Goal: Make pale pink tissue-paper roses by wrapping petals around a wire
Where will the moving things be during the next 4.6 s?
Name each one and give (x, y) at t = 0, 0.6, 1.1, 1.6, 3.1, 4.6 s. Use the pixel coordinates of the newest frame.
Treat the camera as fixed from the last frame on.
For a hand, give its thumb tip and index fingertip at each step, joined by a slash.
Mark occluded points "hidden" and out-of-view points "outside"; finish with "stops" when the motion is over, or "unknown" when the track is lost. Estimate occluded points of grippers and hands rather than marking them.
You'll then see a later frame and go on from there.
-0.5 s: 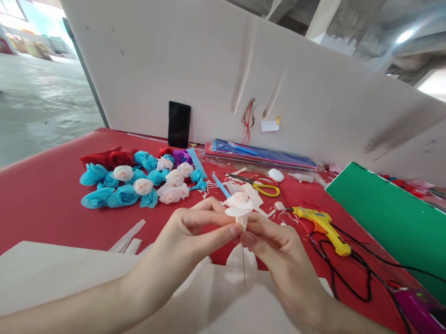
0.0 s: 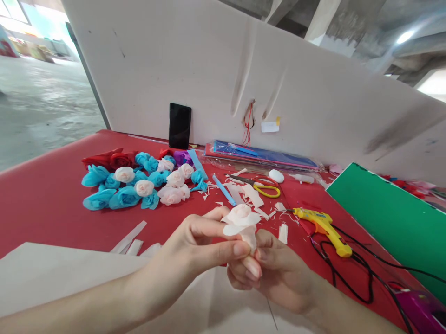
pale pink tissue rose on wire stem: (242, 223) (237, 224) (232, 221) (236, 215) (241, 259) (239, 217)
left hand: (253, 242)/(262, 277) (246, 246)/(239, 270) (244, 241)/(237, 263) (240, 231)/(244, 256) (242, 238)/(245, 231) (239, 230)/(244, 249)
right hand: (257, 255)/(258, 280) (244, 257)/(238, 267) (240, 252)/(242, 256) (239, 238)/(238, 257) (245, 251)/(231, 254) (235, 237)/(232, 255)

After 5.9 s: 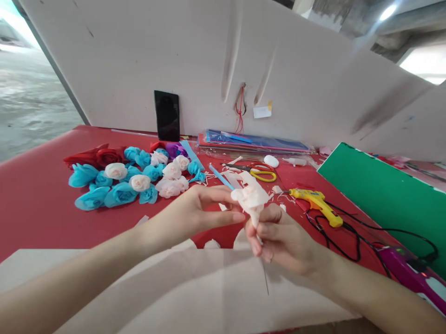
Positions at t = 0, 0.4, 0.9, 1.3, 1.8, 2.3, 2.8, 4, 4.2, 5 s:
pale pink tissue rose on wire stem: (252, 199) (257, 175) (257, 189) (252, 191) (248, 192) (254, 191) (253, 192) (272, 211) (273, 208) (271, 182)
pale pink tissue petal: (243, 240) (243, 240) (243, 240) (243, 240) (243, 240) (278, 233) (266, 232) hidden (264, 186) (267, 170)
left hand: (250, 216)/(254, 229) (221, 229)/(220, 226) (248, 238)/(244, 234) (250, 234)/(247, 247) (254, 241)/(258, 246) (257, 246)/(256, 252) (237, 227)/(243, 237) (250, 197)/(260, 190) (219, 211)/(226, 190) (250, 222)/(251, 194)
right hand: (255, 231)/(253, 238) (261, 191)/(260, 199) (260, 202)/(264, 212) (252, 201)/(258, 207) (252, 196)/(244, 196) (255, 202)/(257, 208) (256, 203)/(259, 211) (264, 212)/(257, 217) (256, 210)/(257, 212) (255, 205)/(258, 194)

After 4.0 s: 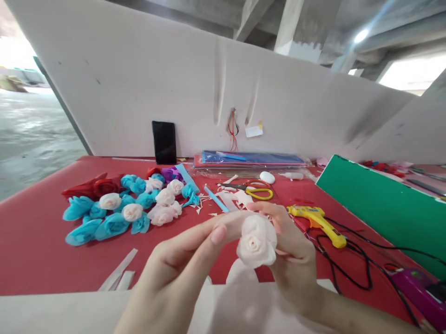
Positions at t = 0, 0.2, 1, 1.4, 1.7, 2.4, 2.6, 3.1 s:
pale pink tissue rose on wire stem: (256, 240) (258, 236) (253, 209) (258, 211) (261, 215) (229, 186) (228, 175) (223, 154)
pale pink tissue petal: (233, 225) (234, 224) (231, 208) (234, 207) (236, 206) (247, 191) (247, 184) (247, 173)
left hand: (228, 229)/(242, 219) (199, 245)/(211, 219) (236, 254)/(235, 222) (254, 230)/(276, 229) (259, 226)/(280, 227) (241, 192)/(256, 182) (241, 179)/(257, 177) (247, 160)/(264, 158)
right hand: (249, 241)/(241, 248) (242, 239)/(239, 243) (239, 235)/(240, 223) (241, 232)/(243, 220) (242, 232)/(243, 218) (234, 210)/(229, 206) (238, 203)/(230, 198) (248, 191)/(238, 185)

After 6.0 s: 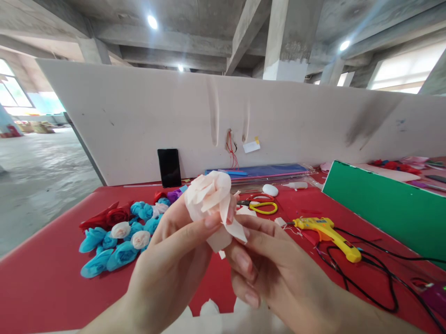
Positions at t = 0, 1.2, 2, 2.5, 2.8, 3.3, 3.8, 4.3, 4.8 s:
pale pink tissue rose on wire stem: (211, 193) (216, 197) (221, 194) (221, 196) (218, 195) (222, 194) (237, 187) stops
pale pink tissue petal: (222, 232) (218, 225) (216, 232) (216, 240) (212, 234) (211, 227) (226, 208) (225, 208) (223, 212)
left hand: (238, 222)/(223, 224) (238, 213)/(230, 218) (227, 215)/(227, 220) (231, 216)/(238, 209) (228, 212)/(233, 213) (233, 210)/(235, 214) (231, 201)/(238, 206) (248, 209)/(240, 225) (245, 214)/(243, 205)
right hand: (233, 222)/(226, 238) (216, 228)/(215, 238) (221, 230)/(228, 250) (228, 227)/(229, 246) (216, 232)/(221, 252) (223, 226)/(210, 246) (239, 213)/(226, 241) (236, 220)/(214, 246) (238, 222)/(209, 232)

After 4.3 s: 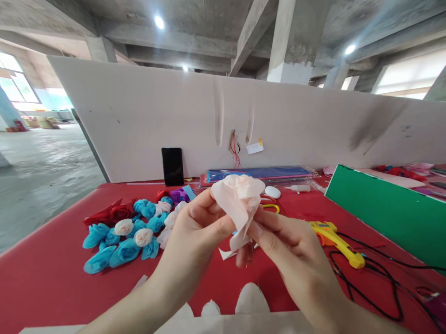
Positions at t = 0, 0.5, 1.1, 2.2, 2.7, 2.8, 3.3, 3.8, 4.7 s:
pale pink tissue rose on wire stem: (245, 190) (246, 191) (246, 194) (243, 194) (245, 196) (246, 193) (289, 272) (298, 289) (286, 306)
pale pink tissue petal: (233, 209) (231, 212) (237, 216) (236, 214) (237, 213) (239, 211) (268, 256) (300, 267) hidden
left hand: (256, 210)/(248, 227) (253, 215)/(251, 207) (249, 225)/(242, 212) (244, 219)/(243, 209) (244, 220)/(248, 212) (246, 218)/(249, 213) (265, 233)/(267, 226) (281, 253)/(285, 279) (288, 256)/(297, 302)
right hand: (244, 221)/(222, 246) (246, 224)/(219, 233) (251, 234)/(231, 236) (248, 242)/(226, 226) (248, 230)/(231, 242) (243, 226)/(226, 249) (241, 250)/(222, 239) (263, 261)/(270, 271) (275, 267)/(273, 274)

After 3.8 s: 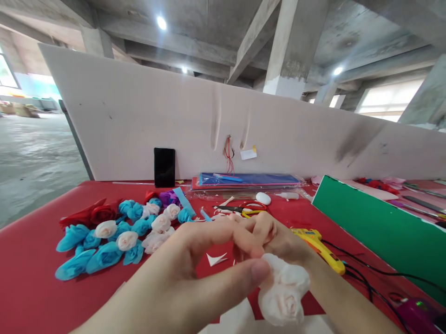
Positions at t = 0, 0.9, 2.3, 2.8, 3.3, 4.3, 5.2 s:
pale pink tissue rose on wire stem: (283, 293) (272, 309) (267, 317) (276, 259) (285, 254) (290, 286) (292, 298)
pale pink tissue petal: (286, 272) hidden hidden (260, 244) (270, 237) (293, 271) (296, 283)
left hand: (269, 258)/(272, 283) (275, 261)/(281, 305) (255, 269)/(246, 304) (241, 244)/(242, 236) (256, 240)/(261, 264) (273, 263)/(261, 288) (270, 286)/(275, 309)
right hand: (252, 266)/(258, 276) (263, 271)/(260, 279) (266, 276)/(260, 287) (247, 246)/(242, 254) unknown

